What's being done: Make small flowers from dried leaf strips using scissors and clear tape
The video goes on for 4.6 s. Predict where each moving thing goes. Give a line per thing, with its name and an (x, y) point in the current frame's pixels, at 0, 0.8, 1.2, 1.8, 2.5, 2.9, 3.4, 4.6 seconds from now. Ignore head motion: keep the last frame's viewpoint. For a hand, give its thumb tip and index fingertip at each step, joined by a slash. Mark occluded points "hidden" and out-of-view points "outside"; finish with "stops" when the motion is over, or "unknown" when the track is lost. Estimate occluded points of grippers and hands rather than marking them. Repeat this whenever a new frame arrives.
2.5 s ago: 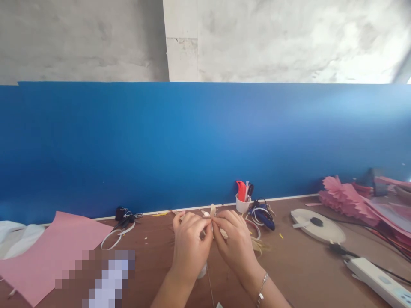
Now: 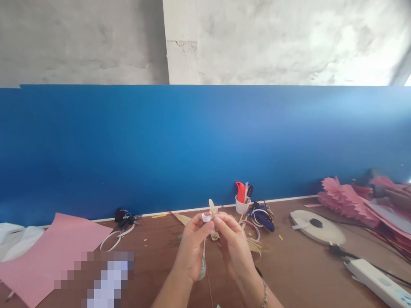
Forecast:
small dried-leaf flower with white tape strip: (211, 213) (211, 218) (209, 218) (213, 227) (210, 222) (211, 225) (209, 227) (203, 223)
left hand: (213, 222)/(212, 216) (210, 218)/(212, 222) (209, 219)/(212, 223) (215, 231)/(218, 236) (212, 222)/(215, 225) (212, 225)/(211, 234) (211, 224)/(212, 231) (203, 225)/(203, 229)
right hand: (216, 218)/(215, 220) (224, 214)/(219, 228) (211, 227)/(215, 235) (218, 229)/(218, 236) (224, 220)/(222, 225) (219, 226)/(212, 228) (216, 227)/(212, 231) (209, 220)/(212, 229)

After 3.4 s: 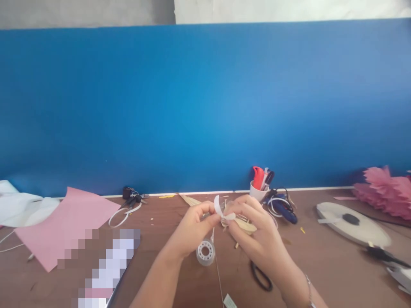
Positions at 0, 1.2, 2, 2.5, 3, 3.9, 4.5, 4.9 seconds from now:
small dried-leaf flower with white tape strip: (223, 216) (214, 210) (221, 210) (220, 214) (223, 233) (215, 214) (217, 214) (217, 218)
left hand: (225, 214)/(226, 221) (213, 212)/(214, 217) (215, 209)/(220, 212) (221, 213)/(218, 221) (225, 234)/(227, 232) (217, 210)/(217, 211) (218, 212)/(218, 215) (222, 220)/(226, 223)
right hand: (231, 217)/(226, 221) (222, 208)/(225, 218) (221, 208)/(225, 214) (220, 212)/(223, 218) (222, 209)/(227, 229) (222, 211)/(228, 220) (222, 210)/(225, 218) (224, 217)/(231, 224)

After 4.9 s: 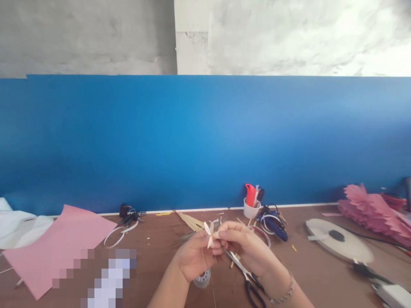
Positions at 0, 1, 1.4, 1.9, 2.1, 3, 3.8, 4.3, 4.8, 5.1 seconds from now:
small dried-leaf flower with white tape strip: (211, 235) (213, 239) (208, 226) (207, 221) (209, 219) (213, 228) (211, 233) (206, 217) (211, 221) (212, 221)
left hand: (216, 237)/(220, 240) (214, 238)/(216, 238) (208, 226)/(206, 228) (207, 222)/(206, 225) (210, 219)/(209, 225) (213, 226)/(215, 233) (208, 229)/(208, 232) (203, 215)/(206, 222) (208, 222)/(214, 232) (209, 222)/(214, 233)
right hand: (217, 234)/(224, 241) (220, 223)/(220, 232) (209, 232)/(214, 248) (217, 222)/(219, 234) (215, 229)/(216, 218) (214, 229)/(219, 238) (217, 235)/(215, 242) (221, 222)/(222, 215) (212, 224)/(212, 234) (213, 225)/(213, 235)

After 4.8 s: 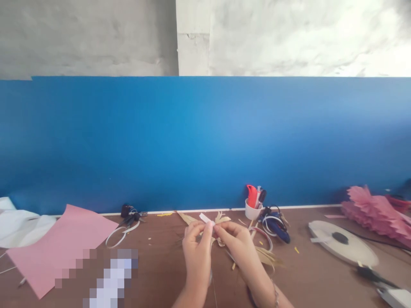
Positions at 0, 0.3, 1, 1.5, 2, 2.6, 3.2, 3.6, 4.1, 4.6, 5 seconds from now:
small dried-leaf flower with white tape strip: (213, 222) (214, 222) (216, 222) (216, 224) (216, 223) (217, 224) (221, 219) (208, 213) (213, 221) (214, 226) (218, 228)
left hand: (210, 223)/(215, 233) (210, 223)/(215, 234) (213, 222)/(218, 237) (215, 223)/(220, 239) (215, 228)/(218, 237) (214, 225)/(216, 236) (221, 230)/(219, 223) (206, 219)/(208, 221) (214, 226)/(212, 229) (216, 225)/(213, 230) (218, 229)/(215, 233)
right hand: (214, 225)/(214, 235) (215, 226)/(214, 235) (216, 225)/(220, 236) (216, 225)/(220, 236) (216, 228)/(220, 237) (218, 228)/(223, 238) (223, 222)/(224, 231) (221, 227)/(219, 239) (228, 219)/(224, 223) (219, 234)/(222, 244) (229, 222)/(226, 231)

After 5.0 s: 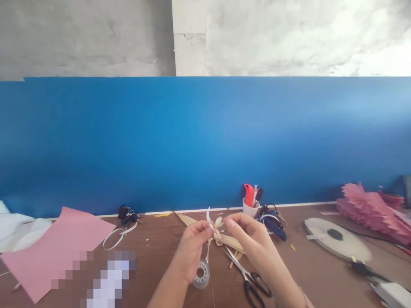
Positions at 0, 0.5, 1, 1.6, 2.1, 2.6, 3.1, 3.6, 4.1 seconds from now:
small dried-leaf flower with white tape strip: (215, 228) (208, 233) (215, 237) (211, 243) (217, 253) (214, 247) (210, 218) stops
left hand: (215, 228)/(212, 233) (214, 235)/(214, 236) (216, 240)/(213, 240) (213, 248)/(212, 247) (218, 258)/(217, 254) (215, 254)/(215, 255) (204, 221)/(206, 224) (212, 224)/(213, 229) (208, 221)/(208, 224)
right hand: (225, 221)/(223, 230) (219, 226)/(229, 243) (224, 227)/(229, 238) (219, 227)/(226, 243) (221, 246)/(221, 253) (218, 228)/(221, 240) (219, 224)/(213, 241) (213, 227)/(215, 233) (218, 229)/(230, 244)

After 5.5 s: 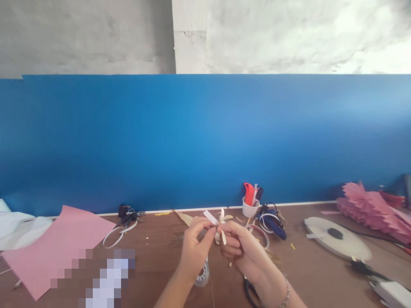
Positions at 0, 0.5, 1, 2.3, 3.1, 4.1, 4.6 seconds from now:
small dried-leaf flower with white tape strip: (219, 223) (219, 225) (214, 225) (194, 212) (211, 227) (211, 232) (206, 233)
left hand: (215, 227)/(219, 231) (214, 229)/(214, 235) (209, 227)/(212, 233) (194, 219)/(194, 224) (212, 229)/(211, 232) (212, 236)/(213, 236) (207, 237)/(209, 232)
right hand: (221, 225)/(231, 236) (220, 229)/(229, 237) (217, 230)/(226, 240) (226, 227)/(227, 233) (212, 233)/(219, 245) (217, 232)/(227, 244) (222, 219)/(223, 231)

